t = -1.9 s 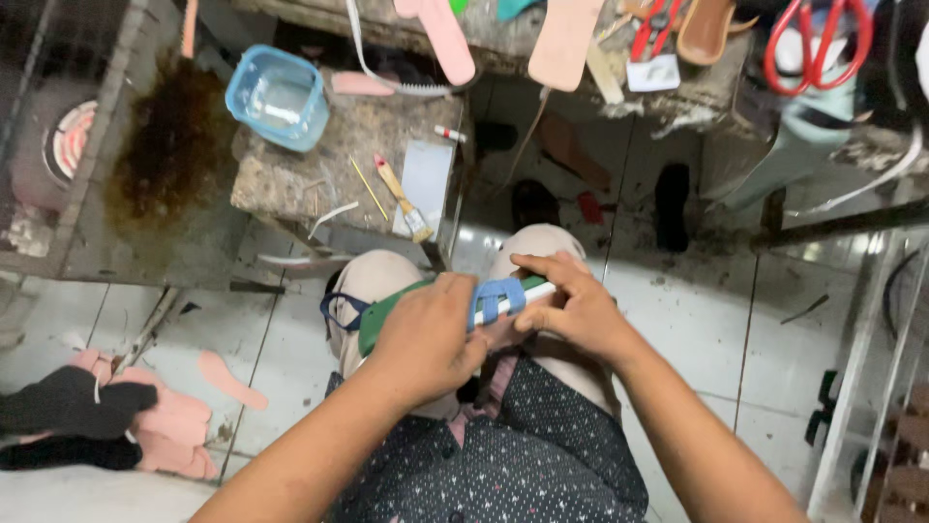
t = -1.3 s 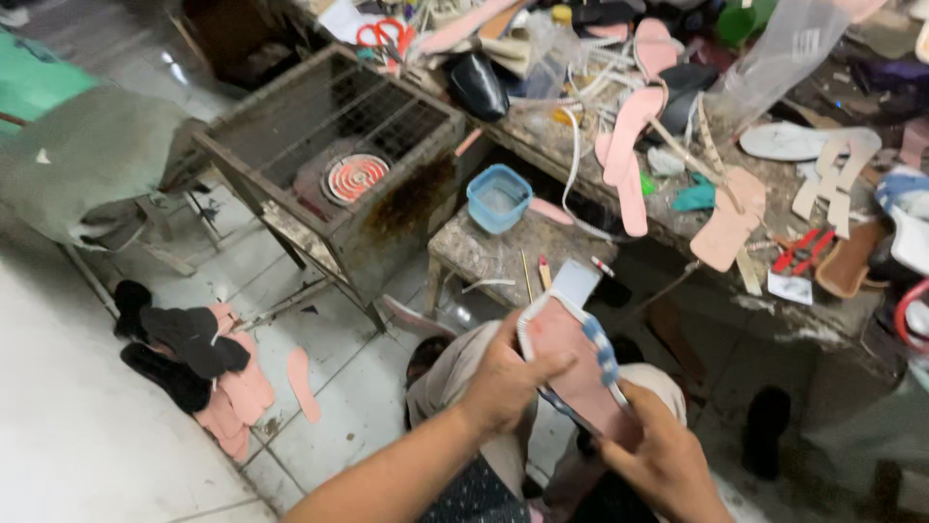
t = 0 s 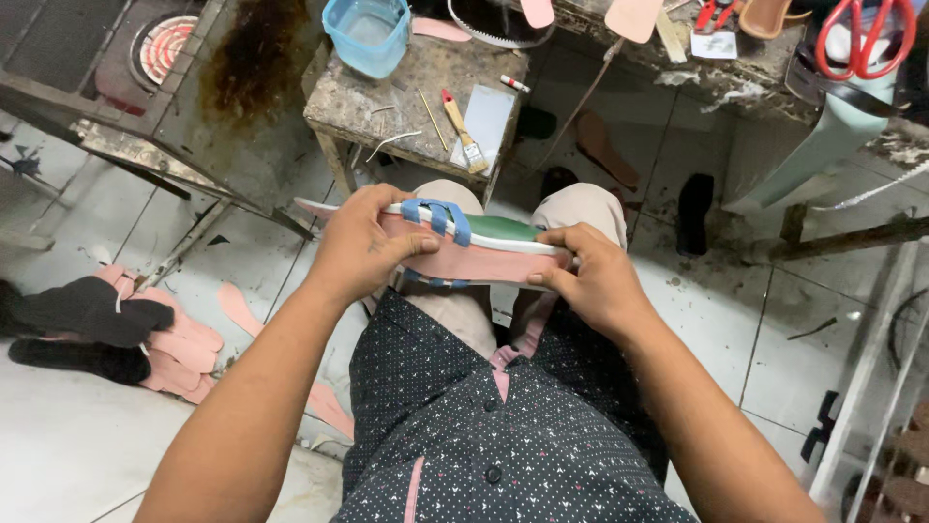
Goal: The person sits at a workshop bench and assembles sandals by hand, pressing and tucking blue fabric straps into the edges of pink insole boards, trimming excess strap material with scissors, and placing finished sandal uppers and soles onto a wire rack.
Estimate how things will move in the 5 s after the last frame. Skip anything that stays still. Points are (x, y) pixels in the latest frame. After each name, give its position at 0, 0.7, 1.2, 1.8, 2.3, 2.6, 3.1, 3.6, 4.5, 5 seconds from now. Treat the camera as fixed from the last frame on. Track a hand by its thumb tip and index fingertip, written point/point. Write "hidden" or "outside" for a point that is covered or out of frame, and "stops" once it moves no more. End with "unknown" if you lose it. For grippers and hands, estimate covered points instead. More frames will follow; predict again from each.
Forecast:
flat white sandal with blue braided strap: (467, 251) (457, 255) (428, 226) (526, 272) (508, 268) (507, 255) (518, 233) (514, 246) (533, 251) (560, 246)
green plastic shoe last: (496, 228) (490, 225) (474, 240) (505, 241) (485, 235) (485, 223) (498, 204) hidden hidden hidden
left hand: (436, 250)/(416, 211) (382, 235)/(375, 200) (444, 232)/(456, 197) (483, 299)/(474, 243) (481, 289)/(479, 258) (480, 273)/(477, 244) (480, 225)/(469, 195) (490, 258)/(468, 223) (485, 247)/(468, 228) (539, 299)/(571, 192)
right hand: (534, 284)/(544, 246) (565, 208)/(514, 238) (524, 309)/(496, 282) (558, 282)/(560, 220) (500, 283)/(510, 234) (500, 268)/(510, 219) (531, 226)/(522, 203) (514, 268)/(509, 228) (547, 283)/(545, 202) (622, 307)/(627, 204)

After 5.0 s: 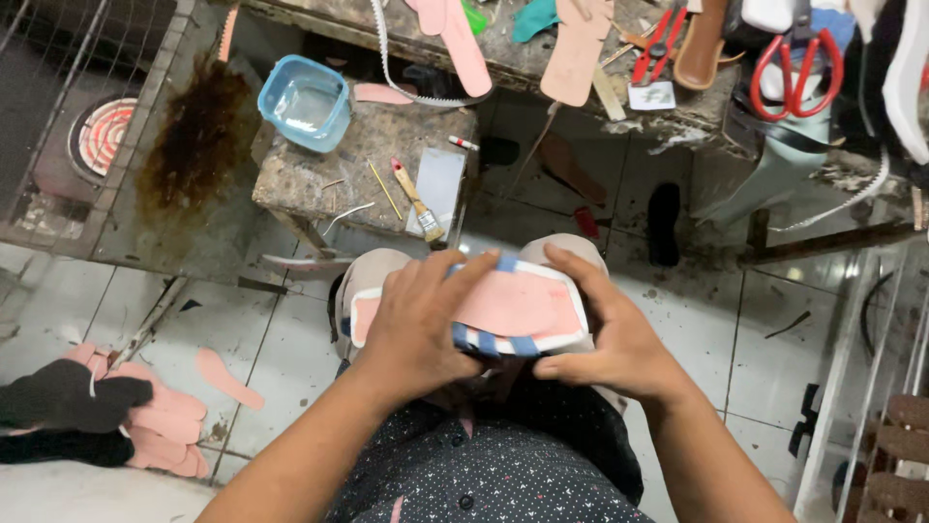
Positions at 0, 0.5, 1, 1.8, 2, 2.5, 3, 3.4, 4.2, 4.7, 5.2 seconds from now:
flat white sandal with blue braided strap: (486, 308) (372, 246) (393, 270) (452, 328) (448, 339) (441, 307) (421, 262) (450, 278) (495, 298) (491, 304) (409, 245)
green plastic shoe last: hidden (461, 325) (700, 283) hidden hidden hidden hidden hidden hidden hidden hidden
left hand: (475, 359)/(489, 254) (295, 241)/(385, 207) (300, 230)/(412, 207) (420, 258)/(501, 292) (424, 274)/(494, 317) (394, 251)/(487, 312) (344, 253)/(438, 227) (422, 268)/(479, 274) (490, 337)/(475, 291) (481, 335)/(476, 333) (398, 246)/(418, 233)
right hand: (545, 370)/(551, 255) (524, 403)/(507, 321) (705, 303)/(703, 286) (583, 371)/(581, 369) (678, 311)/(679, 305) (549, 283)/(545, 259) (487, 359)/(500, 344) (498, 379)/(487, 336) (524, 292)/(513, 270) (527, 277)/(522, 254) (498, 306)/(487, 271)

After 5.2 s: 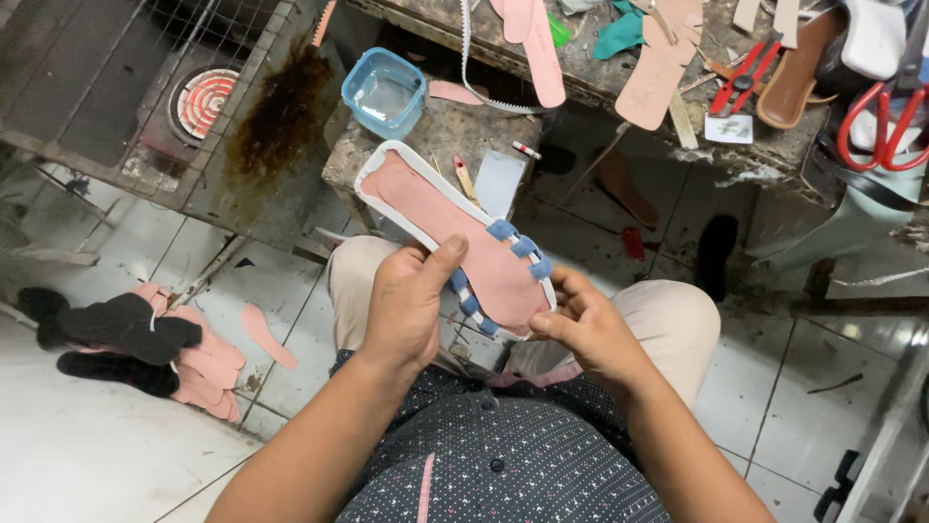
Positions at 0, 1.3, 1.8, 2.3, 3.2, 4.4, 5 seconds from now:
flat white sandal with blue braided strap: (462, 244) (494, 316) (471, 280) (463, 257) (490, 232) (222, 197) (299, 188)
left hand: (454, 244)/(472, 234) (437, 243)/(514, 298) (377, 207)/(487, 197) (384, 209)/(477, 183) (435, 232)/(509, 227) (154, 223)/(241, 159) (228, 201)/(310, 149)
right hand: (537, 316)/(530, 280) (593, 265)/(603, 223) (502, 385)/(488, 357) (547, 323)/(471, 273) (546, 302)/(551, 226) (650, 251)/(678, 224) (667, 256)/(694, 242)

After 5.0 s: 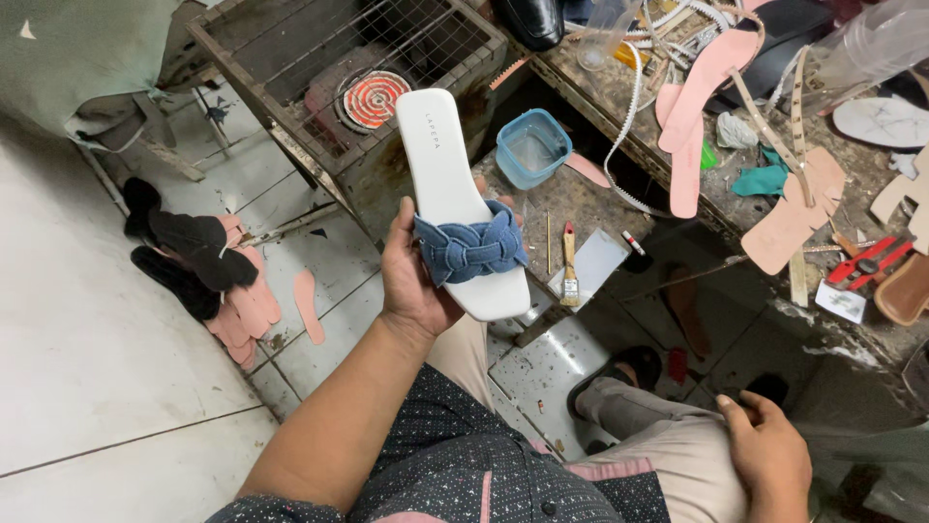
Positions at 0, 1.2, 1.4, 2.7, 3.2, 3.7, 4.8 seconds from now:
flat white sandal with blue braided strap: (457, 208) (913, 353) outside outside hidden hidden hidden
left hand: (401, 196)/(479, 179) (457, 253)/(472, 264) (464, 253)/(476, 260) unknown
right hand: (723, 397)/(751, 395) (882, 482)/(874, 446) (853, 469)/(862, 451) outside unknown

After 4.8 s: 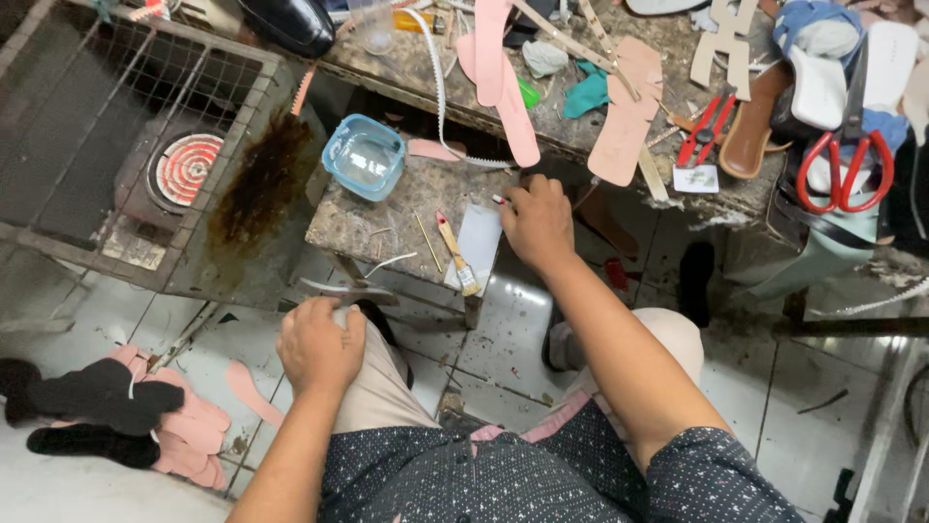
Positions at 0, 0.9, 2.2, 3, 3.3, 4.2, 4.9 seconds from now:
black-heeled white sandal with blue strap: (816, 70) (816, 70) (816, 70) (816, 70) (816, 70) (816, 70) (820, 49)

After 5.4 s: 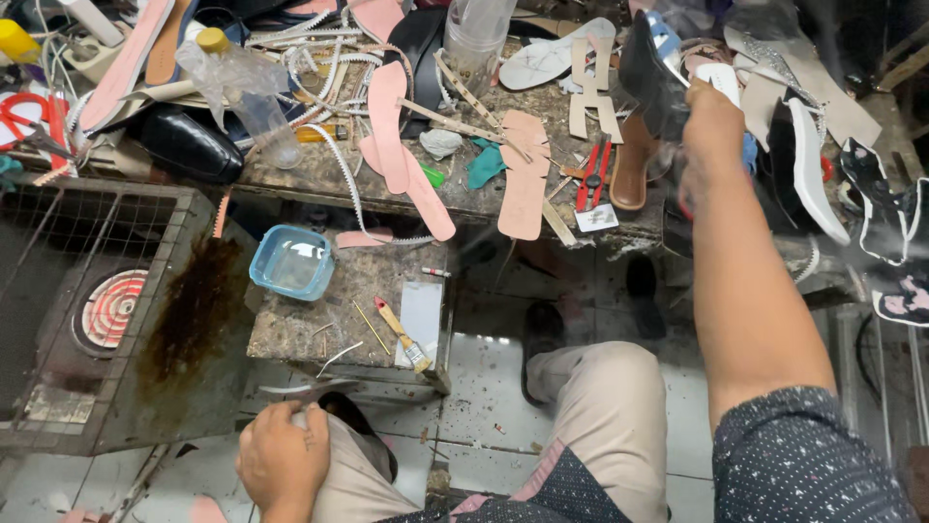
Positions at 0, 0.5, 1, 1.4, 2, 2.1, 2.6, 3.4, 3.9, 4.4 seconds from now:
black-heeled white sandal with blue strap: (660, 65) (463, 345) (414, 458) (399, 464) (494, 383) (513, 387) (507, 386) (572, 416) (554, 411) (388, 454)
crumpled white paper wad: (584, 196) (485, 331) (456, 459) (479, 479) (575, 169) stops
left hand: (314, 408)/(296, 407) (350, 416)/(343, 367) (389, 484)/(392, 393) (384, 481)/(389, 392) (450, 394)/(429, 356) (481, 410)/(454, 372) (532, 426)/(513, 393) (601, 480)/(589, 462) (577, 474)/(563, 457) (404, 470)/(395, 470)
right hand: (687, 75)/(679, 66) (515, 443)/(492, 362) (460, 461)/(450, 430) (512, 474)/(507, 448) (525, 430)/(519, 390) (536, 418)/(539, 376) (563, 455)/(543, 429) (615, 449)/(599, 419) (590, 440)/(583, 415) (414, 447)/(406, 436)

